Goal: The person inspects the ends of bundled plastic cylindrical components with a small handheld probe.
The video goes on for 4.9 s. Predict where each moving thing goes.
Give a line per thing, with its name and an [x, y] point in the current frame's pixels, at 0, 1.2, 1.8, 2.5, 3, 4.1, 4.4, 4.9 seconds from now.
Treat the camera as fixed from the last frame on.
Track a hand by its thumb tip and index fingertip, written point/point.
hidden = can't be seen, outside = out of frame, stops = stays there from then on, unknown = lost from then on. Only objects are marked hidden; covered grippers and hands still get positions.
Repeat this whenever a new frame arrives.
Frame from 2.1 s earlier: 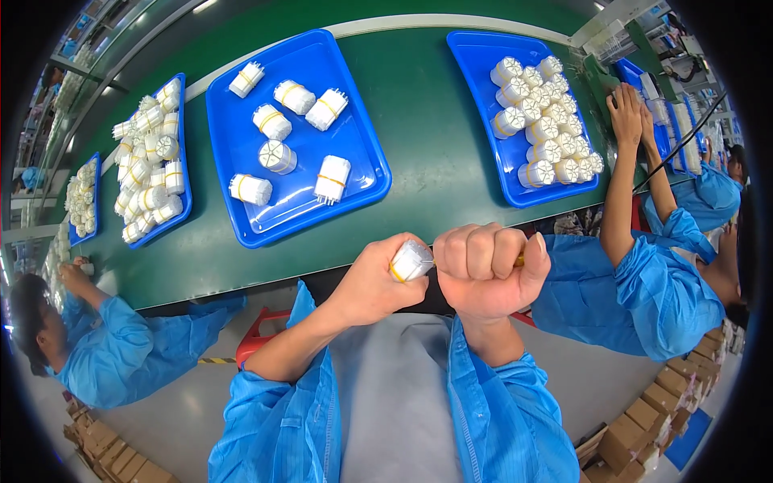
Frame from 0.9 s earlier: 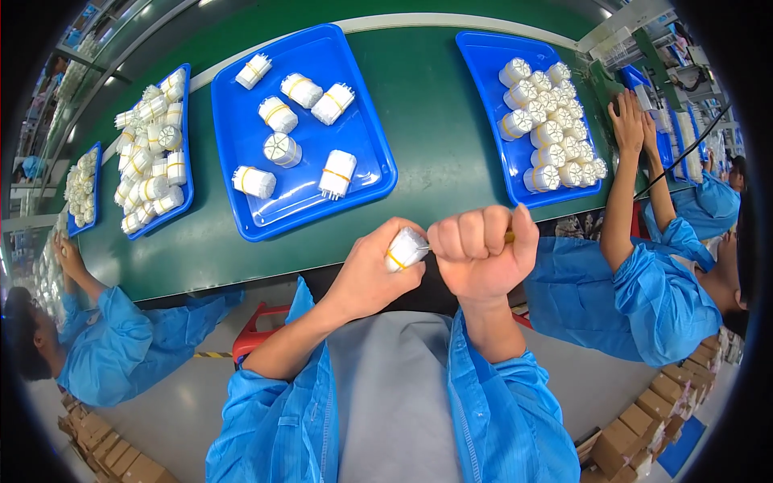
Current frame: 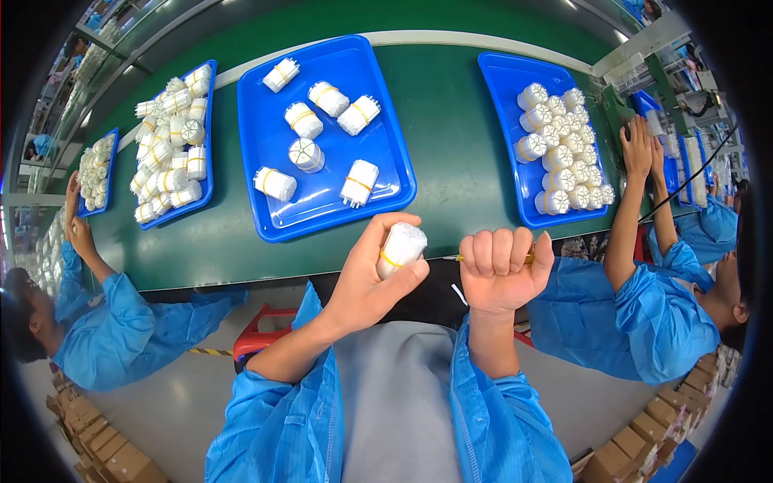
white plastic bundle with yellow band: [401, 249] [405, 251] [409, 264] [396, 253] [392, 253] [392, 250] [389, 253] [388, 276]
yellow-handled probe: [489, 258] [503, 238] [483, 263] [490, 253] [483, 252] [485, 256] [477, 251] [430, 267]
left hand: [423, 266]/[416, 224] [422, 267]/[419, 227] [425, 282]/[426, 242] [411, 268]/[407, 228] [413, 268]/[404, 222] [407, 266]/[394, 220] [405, 271]/[394, 223] [407, 282]/[404, 252]
right hand: [549, 233]/[517, 271] [562, 211]/[531, 252] [555, 244]/[512, 281] [550, 226]/[519, 266] [538, 228]/[510, 264] [528, 230]/[506, 264] [512, 235]/[472, 251] [416, 274]/[423, 264]

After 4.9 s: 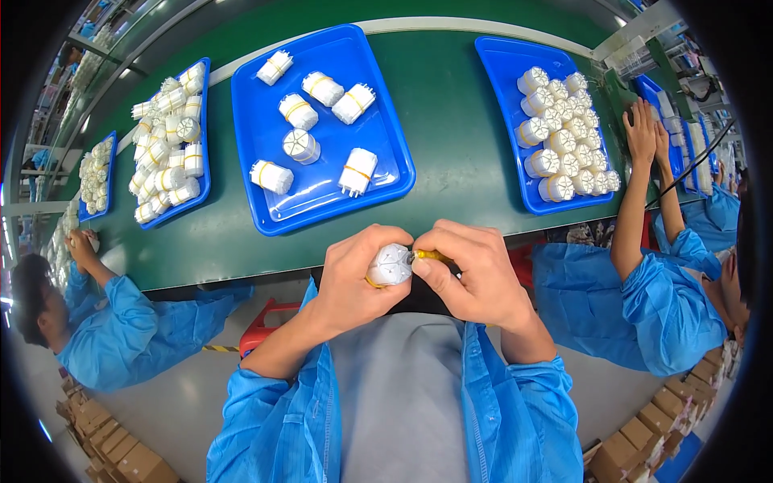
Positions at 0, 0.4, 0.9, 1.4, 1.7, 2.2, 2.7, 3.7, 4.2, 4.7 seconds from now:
white plastic bundle with yellow band: [389, 266] [390, 268] [373, 203] [356, 133] stops
yellow-handled probe: [432, 256] [425, 258] [434, 226] [565, 206] [539, 241] [457, 273] [473, 263] [505, 241] [511, 251] [499, 258]
white plastic bundle with yellow band: [557, 188] [557, 188] [557, 188] [557, 187] [533, 212] [445, 232] [440, 234] [437, 245] [426, 241] [426, 255]
left hand: [410, 272]/[405, 241] [403, 271]/[402, 246] [394, 216]/[385, 189] [320, 205]/[337, 180] [427, 254]/[425, 208] [434, 238]/[441, 203] [431, 232]/[436, 202] [450, 264]/[445, 232] [419, 236]/[438, 220] [442, 272]/[442, 241]
right hand: [418, 263]/[425, 253] [417, 264]/[422, 257] [422, 228]/[424, 224] [549, 189]/[569, 187] [544, 223]/[534, 200] [467, 250]/[429, 234] [464, 249]/[451, 255] [558, 210]/[527, 256] [574, 229]/[541, 266] [563, 234]/[522, 274]

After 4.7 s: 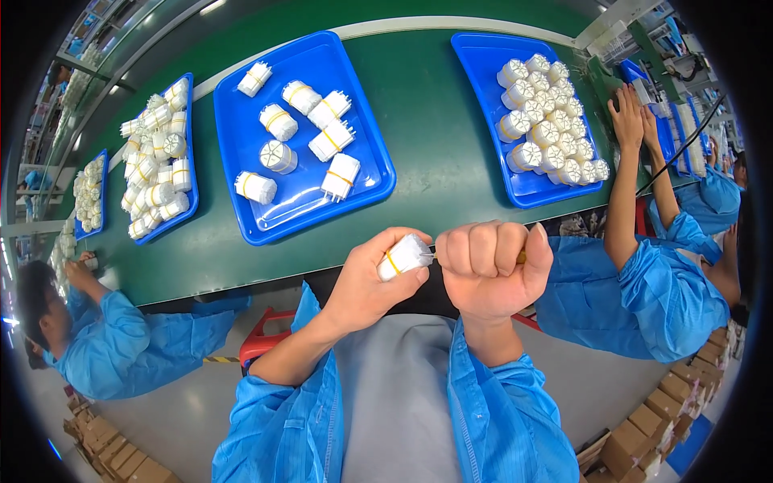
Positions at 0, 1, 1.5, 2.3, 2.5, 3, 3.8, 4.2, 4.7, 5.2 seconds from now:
yellow-handled probe: [481, 256] [488, 244] [488, 243] [488, 243] [488, 243] [499, 237] [413, 278] [403, 279] [406, 265] [398, 274]
white plastic bundle with yellow band: [405, 257] [401, 250] [399, 254] [409, 260] [408, 259] [405, 263] [368, 281] [366, 280] [363, 269] [360, 281]
left hand: [426, 273]/[426, 242] [395, 245]/[414, 218] [396, 252]/[418, 221] [409, 281]/[419, 224] [403, 274]/[413, 218] [394, 269]/[406, 237] [395, 279]/[388, 255] [394, 275]/[384, 257] [391, 270]/[382, 249] [386, 280]/[380, 258]
right hand: [546, 227]/[507, 271] [548, 212]/[520, 256] unknown

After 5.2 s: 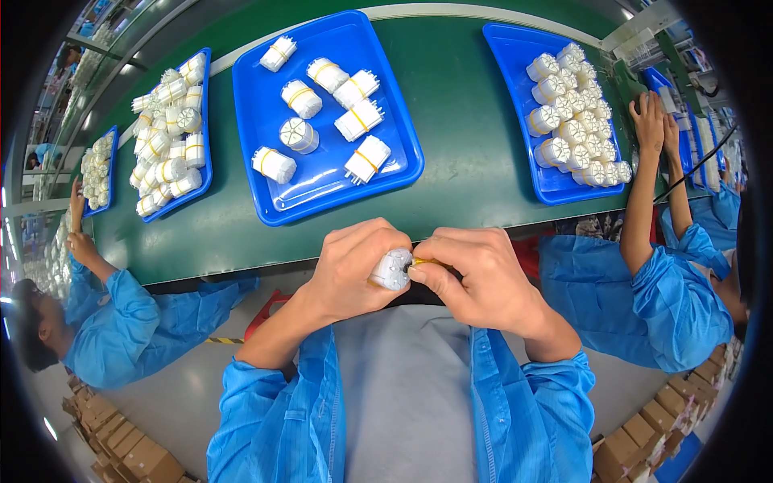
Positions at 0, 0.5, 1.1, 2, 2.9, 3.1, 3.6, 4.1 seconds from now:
yellow-handled probe: [425, 263] [431, 242] [429, 255] [434, 238] [413, 249] [432, 233] [459, 242] [432, 258]
white plastic bundle with yellow band: [391, 269] [392, 250] [387, 264] [382, 253] [384, 258] [377, 258] [370, 242] [386, 274]
left hand: [409, 269]/[406, 246] [415, 259]/[401, 230] [410, 278]/[403, 252] [406, 279]/[399, 242] [403, 278]/[398, 255] [400, 281]/[395, 246] [379, 259]/[398, 236] [407, 296]/[400, 271]
right hand: [421, 268]/[427, 267] [427, 250]/[432, 241] [421, 262]/[424, 257] [417, 246]/[420, 239] [413, 256]/[418, 250] [424, 242]/[426, 246] [459, 240]/[446, 251] [413, 269]/[420, 263]

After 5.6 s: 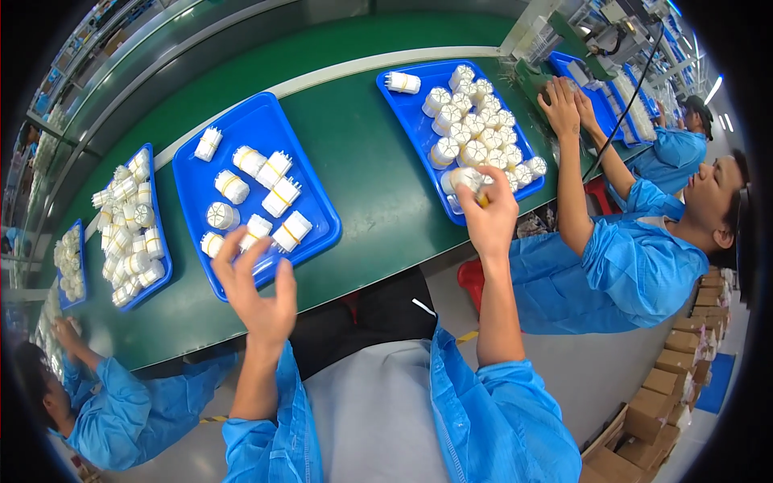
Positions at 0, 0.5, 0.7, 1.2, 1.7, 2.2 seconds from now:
yellow-handled probe: [484, 197] [423, 281] [410, 293] [409, 290] hidden hidden
white plastic bundle with yellow band: [464, 181] [372, 248] [362, 256] [346, 261] [343, 274] [344, 293]
left hand: [284, 263]/[264, 238] [388, 271]/[377, 222] [373, 269]/[370, 229] [377, 273]/[362, 242] [366, 286]/[358, 255] [358, 294]/[369, 283]
right hand: [462, 187]/[477, 173] [415, 261]/[404, 245] [403, 272]/[389, 260] [401, 269]/[386, 280] [412, 263]/[398, 276] [412, 264]/[398, 278]

